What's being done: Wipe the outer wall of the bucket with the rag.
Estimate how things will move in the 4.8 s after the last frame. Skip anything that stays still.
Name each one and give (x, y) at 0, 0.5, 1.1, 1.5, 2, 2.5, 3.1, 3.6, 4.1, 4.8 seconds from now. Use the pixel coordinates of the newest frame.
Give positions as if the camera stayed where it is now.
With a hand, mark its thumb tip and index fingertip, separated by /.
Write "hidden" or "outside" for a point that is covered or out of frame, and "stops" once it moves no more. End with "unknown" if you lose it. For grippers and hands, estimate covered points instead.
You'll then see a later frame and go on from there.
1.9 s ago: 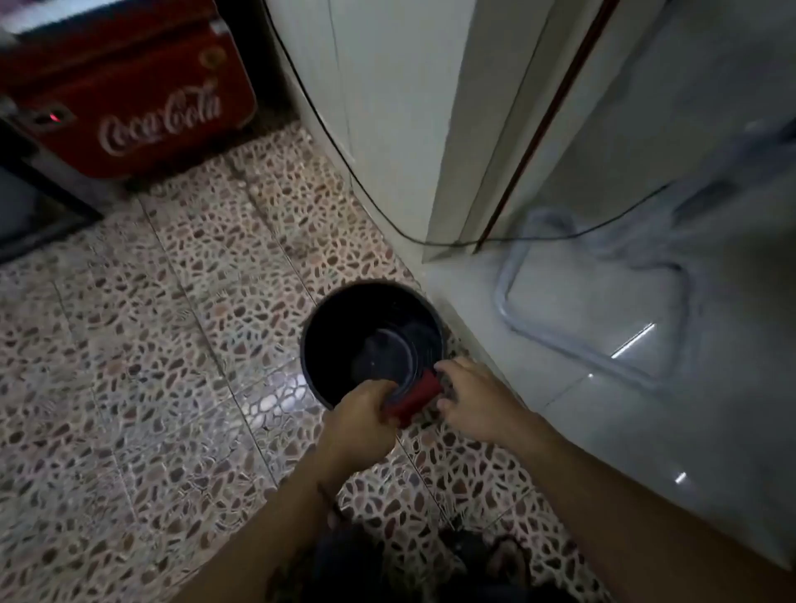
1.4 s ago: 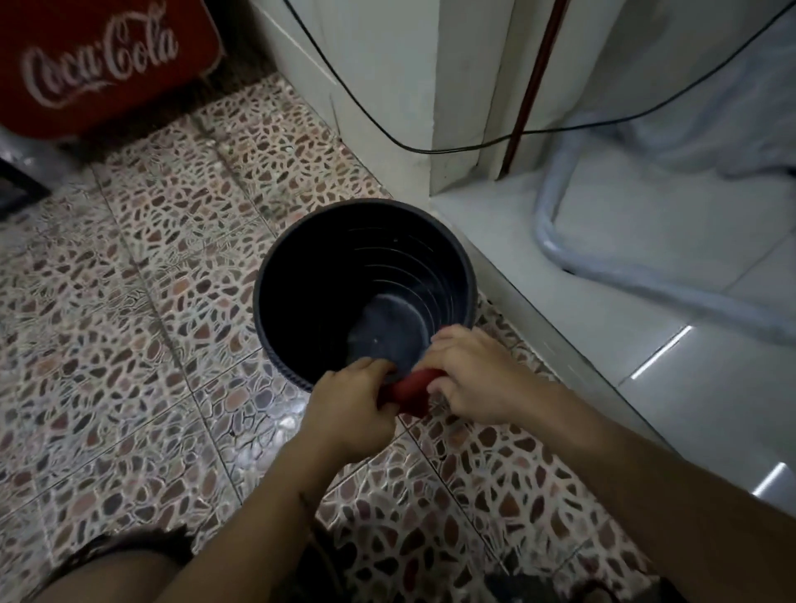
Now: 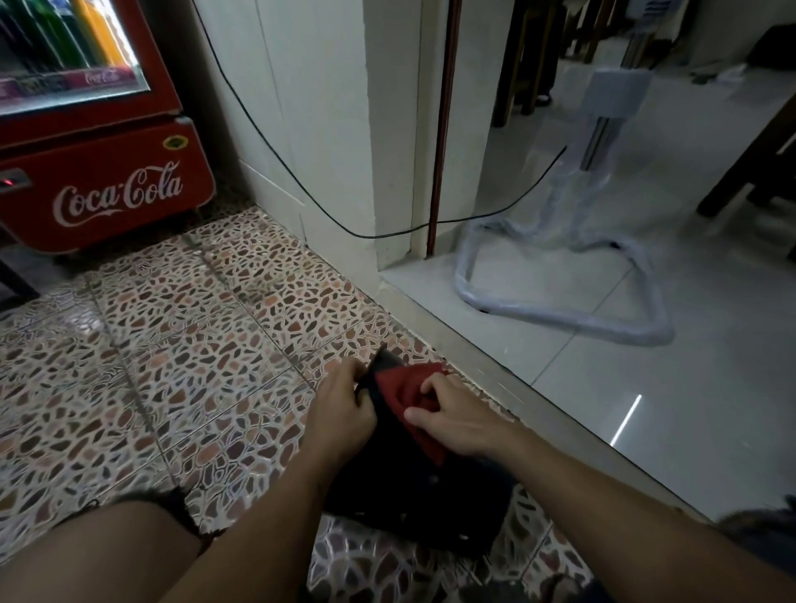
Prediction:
black plastic bucket: (417, 466) (424, 460) (416, 460) (420, 470) (429, 470) (428, 455) (421, 440) (413, 485) (410, 482) (416, 472)
red rag: (413, 398) (454, 418) (425, 387) (421, 376) (466, 401) (490, 426) (479, 404) (439, 424) (411, 427) (472, 444)
left hand: (363, 395)/(371, 372) (377, 387)/(380, 345) (363, 377)/(375, 347) (375, 373)/(384, 349) (373, 375)/(380, 352) (374, 360)/(382, 345) (358, 407)/(367, 369) (356, 393)/(370, 376) (352, 388)/(367, 373) (360, 375)/(363, 367)
right hand: (407, 405)/(419, 390) (462, 405)/(459, 381) (429, 399)/(422, 375) (415, 374)/(412, 371) (466, 407)/(463, 404) (479, 435)/(471, 398) (484, 416)/(481, 389) (449, 437)/(441, 411) (406, 446)/(382, 411) (457, 437)/(451, 407)

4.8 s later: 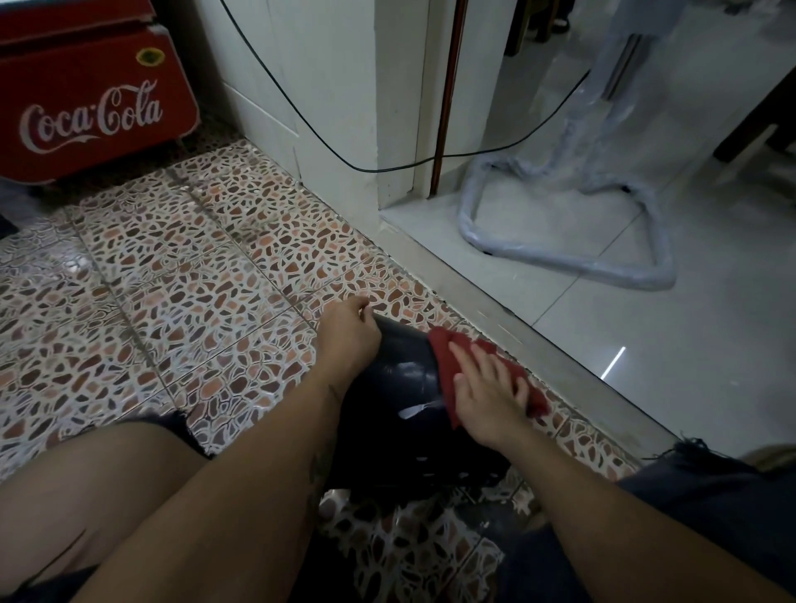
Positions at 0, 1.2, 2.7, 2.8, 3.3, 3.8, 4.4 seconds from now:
black plastic bucket: (417, 404) (421, 388) (419, 380) (418, 378) (423, 382) (428, 374) (425, 399)
red rag: (475, 377) (418, 364) (434, 352) (446, 364) (439, 356) (484, 360) (474, 384)
left hand: (366, 308)/(368, 301) (364, 318)/(371, 288) (365, 311)/(373, 287) (367, 306)/(375, 285) (366, 310)/(365, 284) (370, 330)/(370, 298) (362, 317)/(359, 301)
right hand: (462, 369)/(455, 342) (401, 367)/(394, 329) (393, 352)/(394, 314) (416, 368)/(413, 328) (391, 363)/(404, 319) (473, 359)/(484, 331) (439, 386)/(463, 342)

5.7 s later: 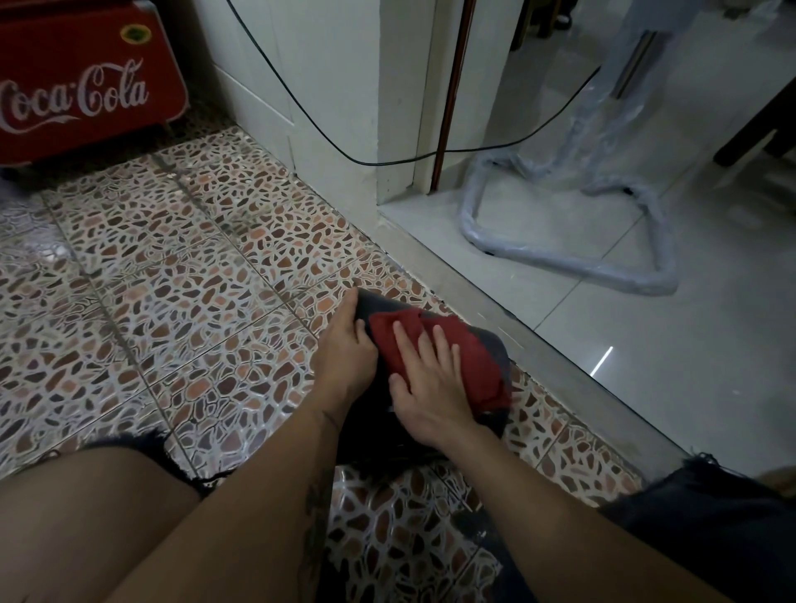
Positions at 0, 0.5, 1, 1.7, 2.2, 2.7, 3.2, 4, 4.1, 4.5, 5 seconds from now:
black plastic bucket: (420, 383) (423, 377) (424, 376) (434, 380) (441, 371) (439, 406) (433, 399) (430, 393) (426, 397) (430, 397) (431, 393)
red rag: (442, 358) (450, 362) (483, 368) (485, 366) (507, 350) (465, 391) (451, 382) (464, 385) (485, 392) (454, 381) (490, 359)
left hand: (359, 319)/(354, 285) (362, 320)/(357, 286) (368, 309)/(367, 280) (374, 308)/(369, 277) (380, 336)/(377, 297) (382, 321)/(380, 299) (371, 320)/(373, 299) (375, 307)/(377, 290) (374, 307)/(375, 290) (377, 311)/(377, 290) (373, 305)/(370, 286)
right hand: (397, 374)/(399, 322) (408, 365)/(412, 316) (449, 351)/(455, 321) (433, 348)/(439, 316) (478, 327)/(481, 307) (427, 389)/(424, 343) (399, 372)/(394, 330) (416, 392)/(414, 343) (443, 390)/(445, 346) (394, 376)/(397, 329) (464, 350)/(470, 325)

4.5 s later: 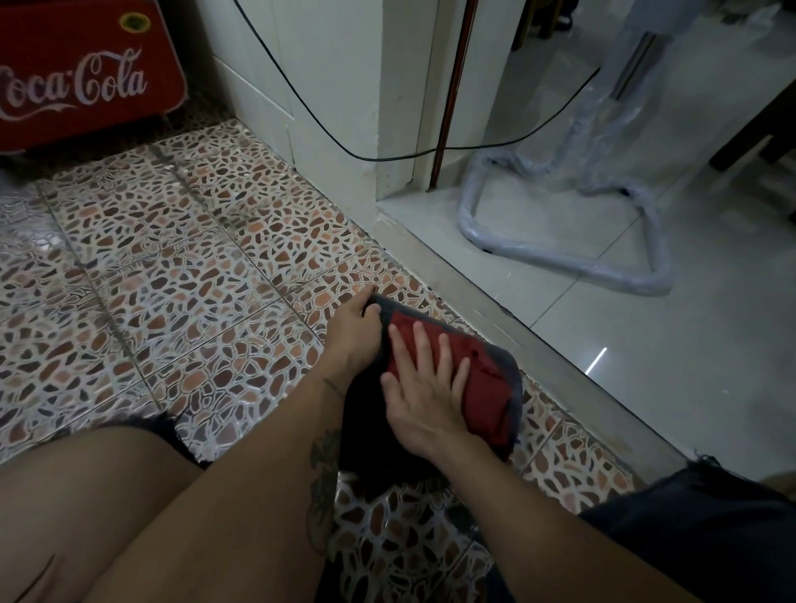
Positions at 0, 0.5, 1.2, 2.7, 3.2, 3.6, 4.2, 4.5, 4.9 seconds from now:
red rag: (450, 375) (485, 355) (468, 357) (481, 362) (451, 384) (436, 346) (406, 339) (430, 357) (432, 357)
left hand: (374, 305)/(375, 285) (371, 299)/(367, 280) (372, 296)/(370, 279) (372, 341)/(371, 299) (347, 331)/(356, 302) (343, 338)/(348, 308) (356, 334)/(361, 304) (350, 332)/(357, 306) (354, 321)/(361, 296)
right hand: (391, 370)/(394, 323) (460, 346)/(467, 321) (440, 322)/(442, 312) (460, 348)/(458, 323) (418, 369)/(425, 330) (399, 326)/(399, 307) (378, 308)/(371, 299) (414, 360)/(385, 322) (388, 367)/(385, 321)

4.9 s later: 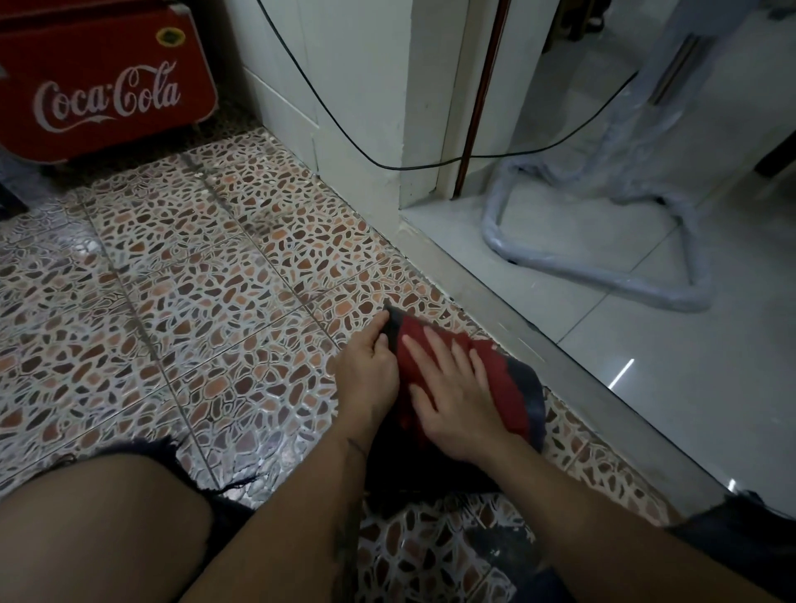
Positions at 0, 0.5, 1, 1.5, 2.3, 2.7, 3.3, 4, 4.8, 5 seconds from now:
black plastic bucket: (448, 404) (452, 394) (459, 377) (458, 374) (459, 370) (446, 395) (454, 414) (458, 400) stops
red rag: (458, 375) (500, 402) (510, 355) (499, 352) (512, 363) (492, 385) (491, 382) (510, 385) (478, 376) (480, 404)
left hand: (378, 335)/(385, 310) (386, 305)/(391, 285) (398, 339)/(398, 298) (398, 336)/(398, 297) (399, 333)/(399, 293) (391, 315)/(393, 284) (395, 367)/(401, 319) (392, 348)/(389, 307) (387, 343)/(384, 309) (392, 328)/(391, 297)
right hand: (412, 384)/(409, 336) (453, 409)/(475, 357) (489, 356)/(489, 325) (462, 309)/(456, 311) (492, 323)/(497, 312) (459, 375)/(455, 341) (463, 364)/(453, 337) (477, 376)/(482, 344) (430, 362)/(434, 325) (438, 430)/(443, 371)

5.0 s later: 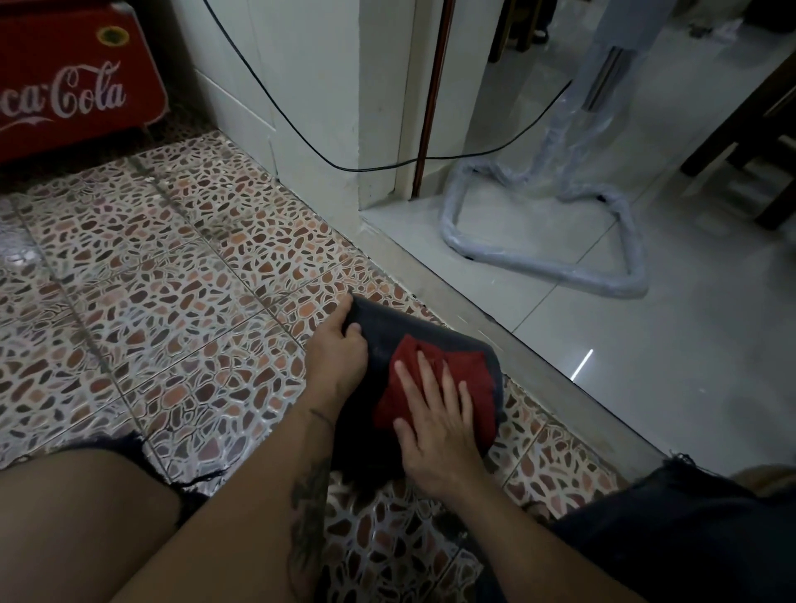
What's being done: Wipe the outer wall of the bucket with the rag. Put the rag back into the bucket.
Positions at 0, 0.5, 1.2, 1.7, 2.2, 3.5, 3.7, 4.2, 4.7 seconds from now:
black plastic bucket: (413, 389) (415, 392) (427, 409) (425, 410) (423, 385) (416, 389) (416, 392) (417, 397) (338, 329)
red rag: (438, 392) (459, 352) (444, 384) (473, 388) (459, 366) (434, 361) (445, 356) (457, 377) (470, 349)
left hand: (352, 324)/(350, 294) (360, 347)/(356, 307) (364, 323)/(349, 303) (375, 356)/(363, 311) (366, 339)/(363, 300) (360, 329)/(369, 294) (361, 328)/(367, 294) (367, 326)/(366, 294) (396, 339)/(416, 305)
right hand: (399, 420)/(402, 362) (425, 319)/(431, 325) (401, 378)/(403, 341) (450, 377)/(467, 345) (424, 358)/(424, 322) (407, 366)/(381, 326) (415, 357)/(392, 320) (466, 380)/(450, 342) (496, 338)/(476, 302)

